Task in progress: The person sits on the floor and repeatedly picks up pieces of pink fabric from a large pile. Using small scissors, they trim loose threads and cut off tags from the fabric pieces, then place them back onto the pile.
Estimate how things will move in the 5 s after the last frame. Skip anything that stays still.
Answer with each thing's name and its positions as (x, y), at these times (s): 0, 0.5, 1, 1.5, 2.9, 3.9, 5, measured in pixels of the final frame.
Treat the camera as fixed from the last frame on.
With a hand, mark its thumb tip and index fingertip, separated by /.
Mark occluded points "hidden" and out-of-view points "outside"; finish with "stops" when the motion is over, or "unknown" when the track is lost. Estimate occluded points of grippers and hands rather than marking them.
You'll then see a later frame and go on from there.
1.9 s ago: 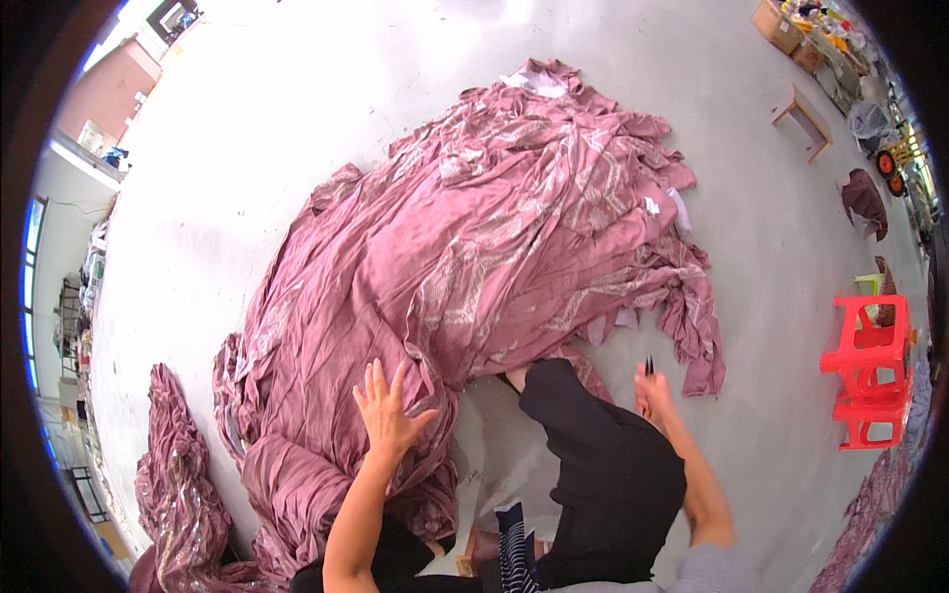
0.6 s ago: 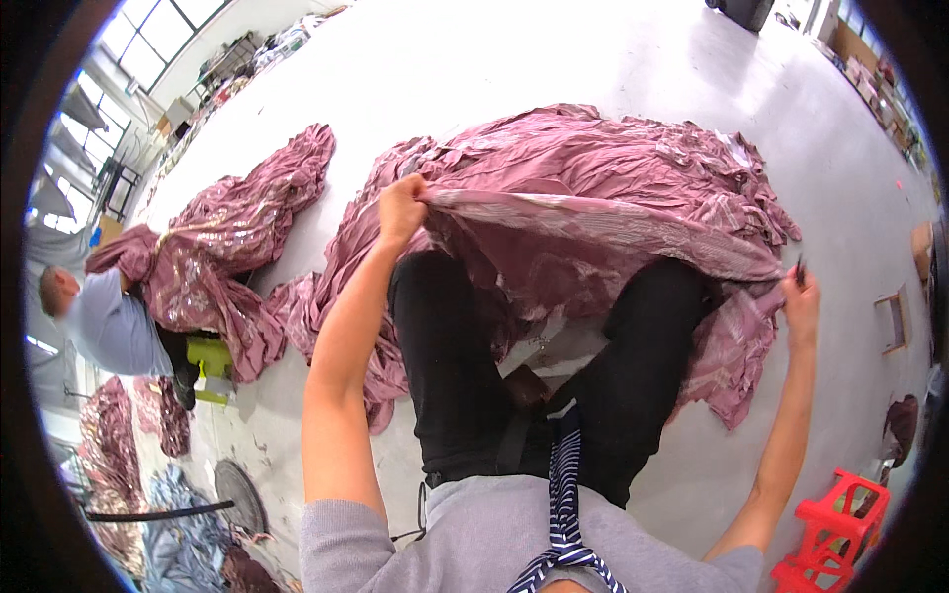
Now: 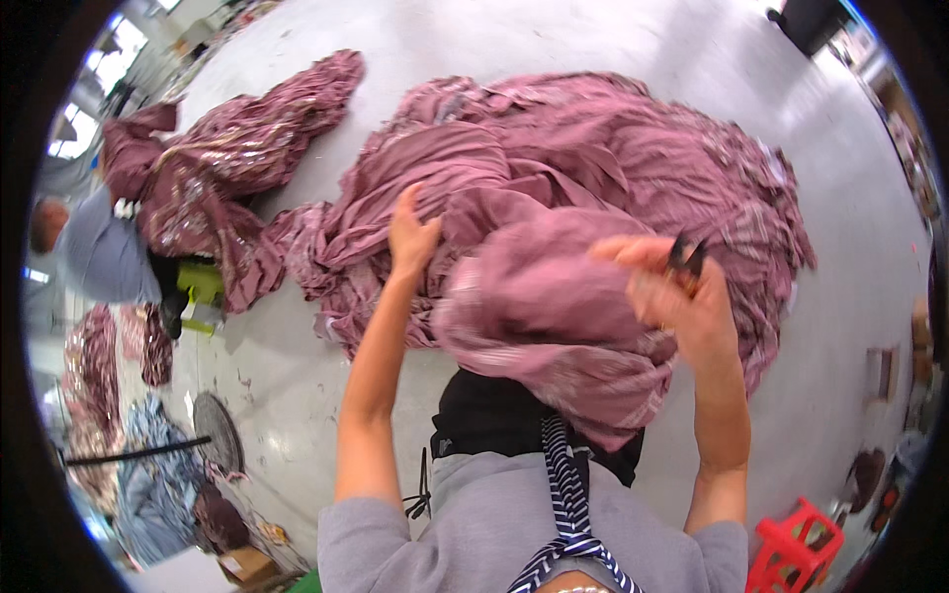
small thread scissors: (685, 259) (719, 325) (602, 383) (713, 356) (675, 335) (665, 365) (679, 369)
pink embroidered garment: (534, 296) (595, 291) (608, 289) (627, 298) (604, 295) (599, 296) (630, 293)
left hand: (432, 213)/(422, 184) (573, 327)/(577, 289) (499, 276)/(512, 259) (550, 284)/(573, 257) (610, 328)/(619, 319) (565, 345)/(572, 337) (620, 352)/(633, 338)
right hand: (648, 285)/(623, 257) (697, 316)/(697, 306) (595, 381)/(605, 339) (689, 346)/(697, 335) (669, 322)/(664, 329) (647, 357)/(648, 337) (682, 362)/(679, 362)

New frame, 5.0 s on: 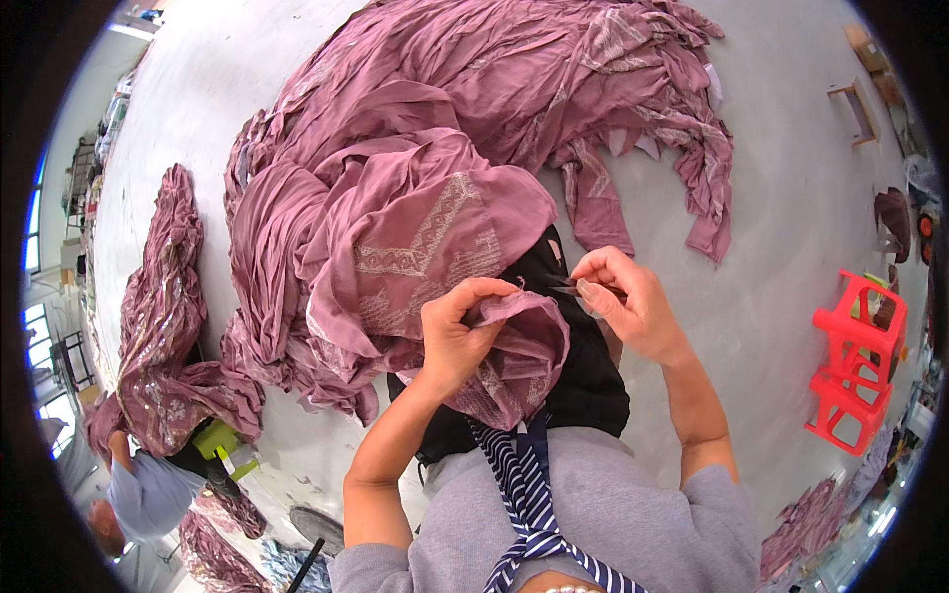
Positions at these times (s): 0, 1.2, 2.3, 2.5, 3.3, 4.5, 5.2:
small thread scissors: (584, 291) (567, 308) (614, 260) (566, 270) (606, 209) (579, 222) (603, 252)
pink embroidered garment: (445, 267) (431, 273) (432, 274) (431, 275) (432, 262) (429, 264) (425, 259)
left hand: (507, 308)/(509, 287) (452, 309)/(439, 298) (442, 242)/(462, 210) (469, 244)/(493, 199) (515, 247)/(528, 244) (497, 235)/(502, 238) (486, 269)/(479, 264)
right hand: (580, 284)/(582, 278) (528, 322)/(529, 286) (568, 256)/(575, 222) (542, 269)/(546, 247) (566, 204)/(563, 197) (550, 248)/(543, 220) (543, 284)/(553, 229)

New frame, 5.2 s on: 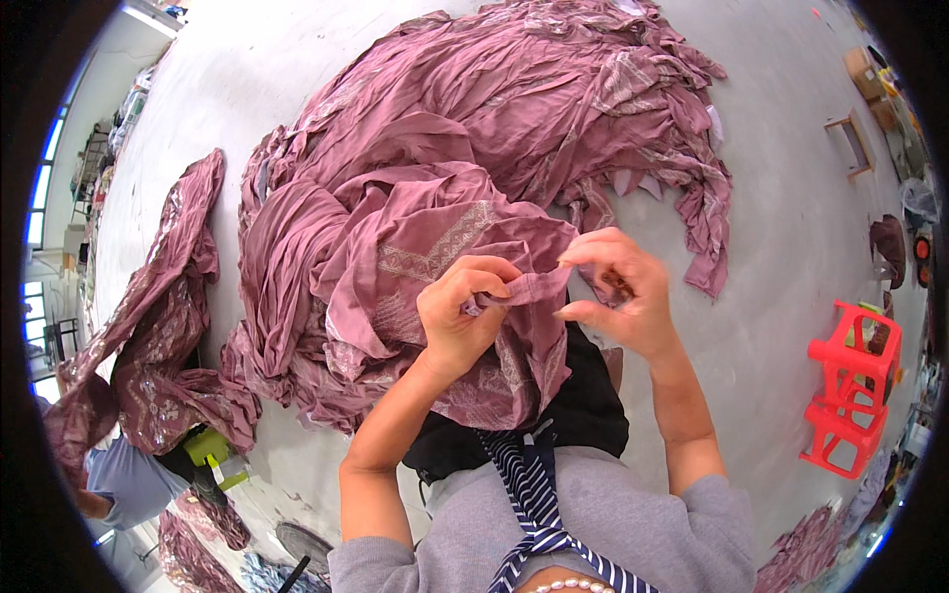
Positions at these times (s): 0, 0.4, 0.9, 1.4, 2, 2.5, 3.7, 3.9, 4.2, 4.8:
small thread scissors: (614, 282) (587, 294) (600, 281) (596, 288) (489, 246) (615, 248) (620, 195) (541, 231) (547, 219) (502, 256)
pink embroidered garment: (452, 282) (449, 280) (450, 281) (450, 283) (433, 290) (439, 310) (326, 284) (339, 284) (335, 290) (358, 259)
left hand: (505, 295)/(502, 289) (512, 308)/(510, 308) (512, 306)/(501, 314) (513, 298)/(494, 297) (407, 343)/(383, 313) (497, 414)/(508, 379) (196, 390)/(195, 370) (220, 386)/(218, 371) (225, 374)/(222, 363) (281, 314)/(257, 288)
right hand: (559, 309)/(571, 260) (542, 298)/(543, 287) (563, 276)/(560, 281) (551, 292)/(560, 264) (499, 244)/(480, 216) (619, 243)/(580, 224) (581, 198)/(575, 177) (523, 239)/(513, 195) (527, 221)/(526, 217) (473, 265)/(475, 266)

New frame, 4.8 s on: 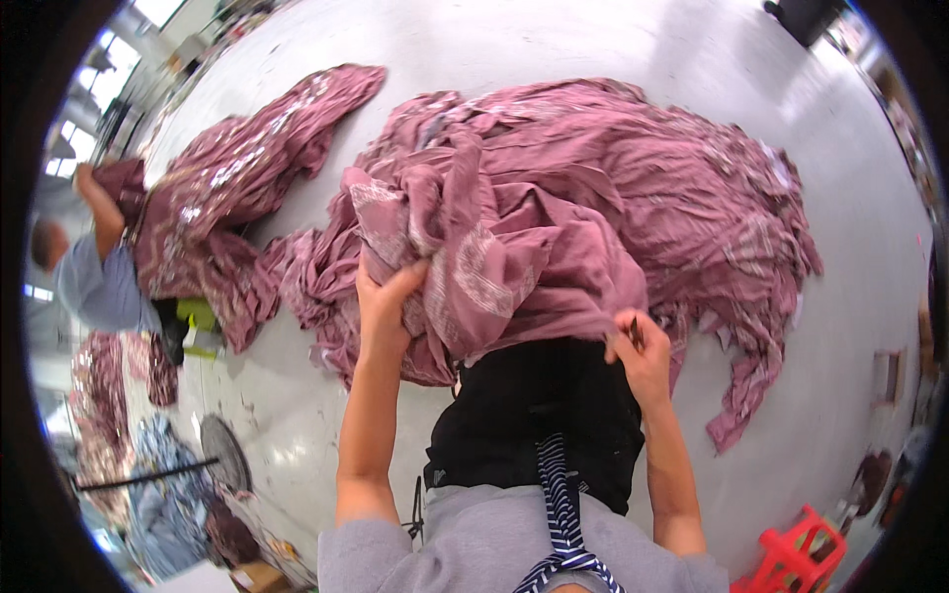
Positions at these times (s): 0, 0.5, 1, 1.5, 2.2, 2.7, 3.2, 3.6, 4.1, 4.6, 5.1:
small thread scissors: (635, 335) (591, 362) (730, 402) (690, 486) (814, 153) (684, 328) (663, 324) (642, 320) (608, 314) (747, 382) (607, 415)
pink embroidered garment: (489, 259) (448, 259) (399, 243) (369, 298) stops
pink embroidered garment: hidden (632, 225) (632, 225) (632, 225) (632, 225) (629, 181) (593, 280) (567, 279) (536, 280) (567, 390) (531, 360)
left hand: (427, 267)/(406, 226) (341, 228)/(343, 221) (257, 291)/(230, 277) (393, 273)/(391, 262) (562, 197)/(576, 175) (610, 135)/(610, 141) (503, 342)/(507, 323) (373, 201)/(375, 195) (496, 261)/(490, 257) (545, 450)/(533, 442) (488, 334)/(500, 322)
right hand: (609, 329)/(610, 331) (568, 350)/(568, 324) (726, 387)/(663, 375) (701, 487)/(619, 524) (840, 130)/(816, 95) (688, 311)/(671, 309) (700, 259)/(684, 268) (491, 440)/(480, 390) (613, 310)/(623, 292) (728, 366)/(723, 362) (602, 411)/(600, 398)

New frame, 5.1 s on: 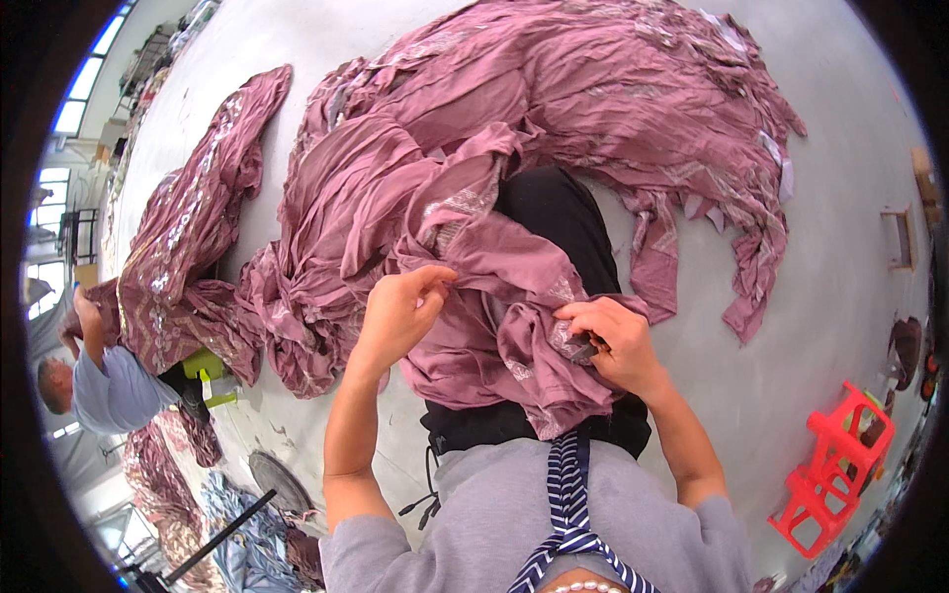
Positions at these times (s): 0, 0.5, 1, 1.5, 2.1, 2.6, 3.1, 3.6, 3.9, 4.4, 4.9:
small thread scissors: (590, 344) (629, 296) (668, 249) (637, 331) (620, 391) (612, 253) (655, 230) (653, 260) (669, 204) (664, 206) (662, 253)
pink embroidered garment: (489, 304) (488, 303) (511, 300) (513, 312) (516, 305) (513, 304) (511, 308) (518, 302) (526, 294) (536, 295) (505, 308)
left hand: (435, 290)/(446, 272) (490, 223)/(485, 210) (541, 260)/(552, 246) (490, 238)/(488, 241) (538, 241)/(532, 243) (551, 269)/(545, 266) (561, 273)/(555, 270) (532, 229)/(534, 231) (536, 209)/(547, 216) (532, 211)/(559, 212) (497, 165)/(480, 141)
right hand: (585, 339)/(576, 326) (608, 304)/(603, 263) (631, 240)/(636, 211) (640, 315)/(625, 290) (595, 382)/(597, 350) (604, 261)/(618, 241) (638, 237)/(656, 213) (617, 247)/(616, 243) (644, 207)/(633, 214) (641, 201)/(636, 210) (634, 244)/(628, 249)

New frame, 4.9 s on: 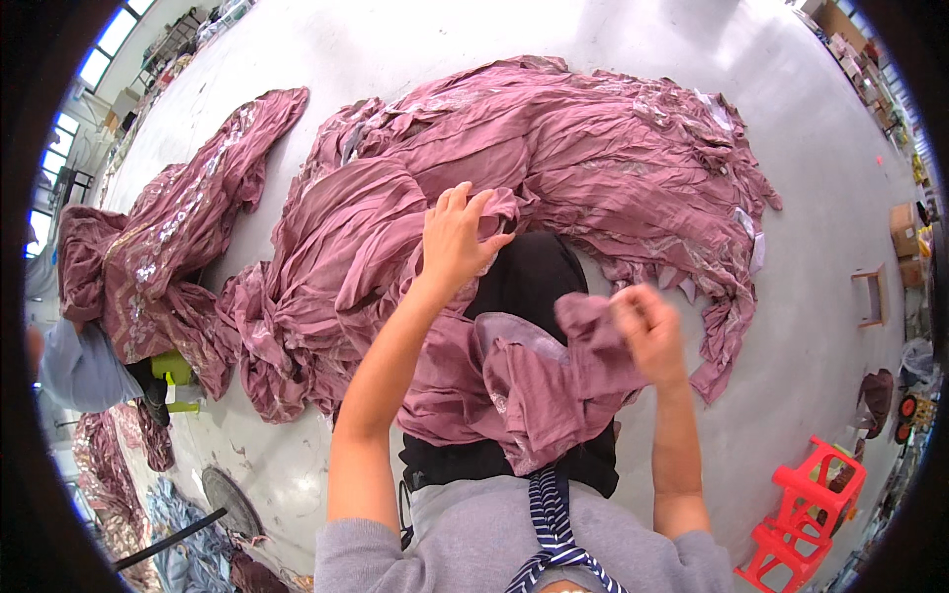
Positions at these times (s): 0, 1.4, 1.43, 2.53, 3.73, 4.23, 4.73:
small thread scissors: (641, 314) (607, 289) (593, 303) (612, 262) (739, 408) (758, 403) (517, 458)
pink embroidered garment: (497, 356) (462, 348) (461, 347) (467, 306) (485, 323) (486, 327) (474, 324)
left hand: (500, 226)/(489, 203) (401, 305)/(406, 298) (401, 300)/(405, 294) (366, 276)/(362, 269) (264, 321)/(265, 322) (351, 301)/(342, 271) (471, 338)/(477, 327)
right hand: (618, 306)/(612, 310) (577, 287)/(583, 269) (560, 300)/(566, 274) (573, 261)/(578, 223) (706, 384)/(722, 377) (712, 392)/(729, 376) (531, 463)/(521, 447)

